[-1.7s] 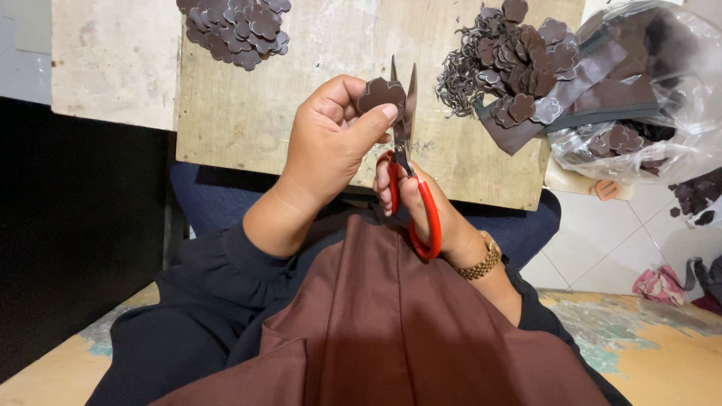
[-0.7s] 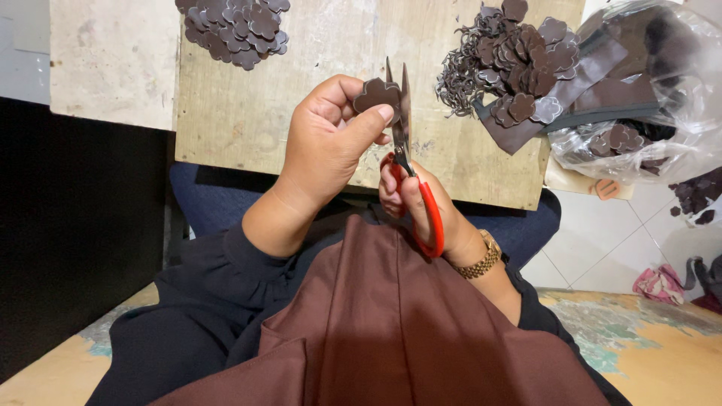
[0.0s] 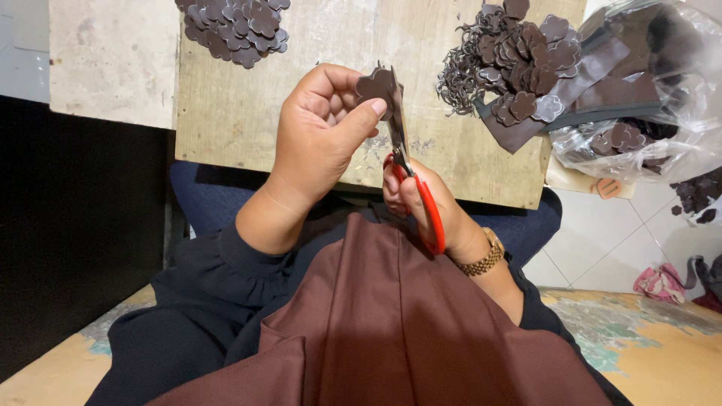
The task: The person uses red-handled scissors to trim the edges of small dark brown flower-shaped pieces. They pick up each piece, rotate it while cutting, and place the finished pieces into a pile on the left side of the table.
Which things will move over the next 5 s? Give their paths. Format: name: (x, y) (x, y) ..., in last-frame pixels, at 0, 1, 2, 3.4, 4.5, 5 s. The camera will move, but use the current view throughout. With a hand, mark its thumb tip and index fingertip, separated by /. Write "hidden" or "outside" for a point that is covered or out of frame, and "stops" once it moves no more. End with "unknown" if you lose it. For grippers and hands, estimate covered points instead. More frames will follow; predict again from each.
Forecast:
dark brown flower-shaped piece: (377, 90) (386, 94) (385, 111) (391, 119) (383, 111) (367, 104)
left hand: (378, 104)/(368, 87) (380, 107)/(364, 73) (384, 118)/(374, 104) (391, 121)/(390, 118) (380, 116)/(377, 114) (366, 105)/(369, 100)

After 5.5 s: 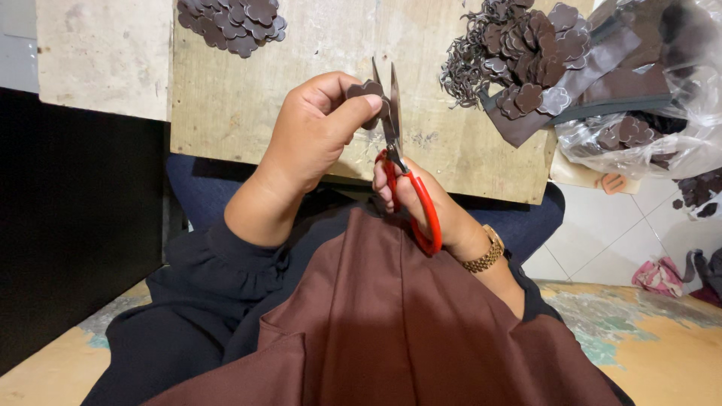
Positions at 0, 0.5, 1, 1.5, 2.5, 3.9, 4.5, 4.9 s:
left hand: (372, 101)/(375, 103) (375, 101)/(375, 105) (373, 98)/(373, 106) (380, 101)/(384, 107) (374, 108)/(376, 114) (370, 114)/(370, 119) (372, 114)/(370, 121) (373, 117)/(368, 127)

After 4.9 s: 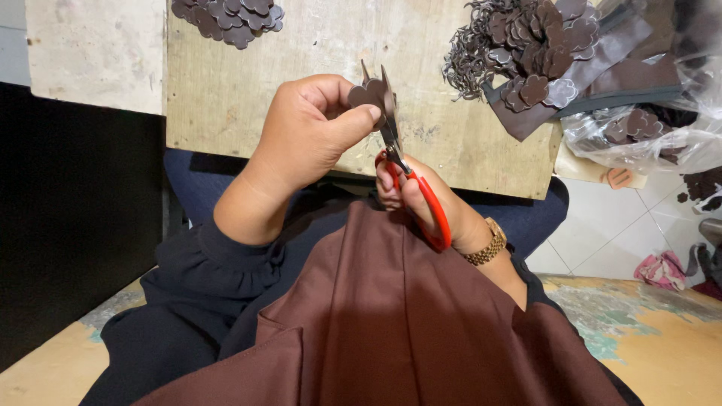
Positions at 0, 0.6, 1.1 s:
left hand: (374, 110)/(368, 121) (378, 111)/(376, 108) (380, 107)/(376, 100)
right hand: (409, 183)/(387, 190) (409, 188)/(382, 187) (409, 185)/(371, 167)

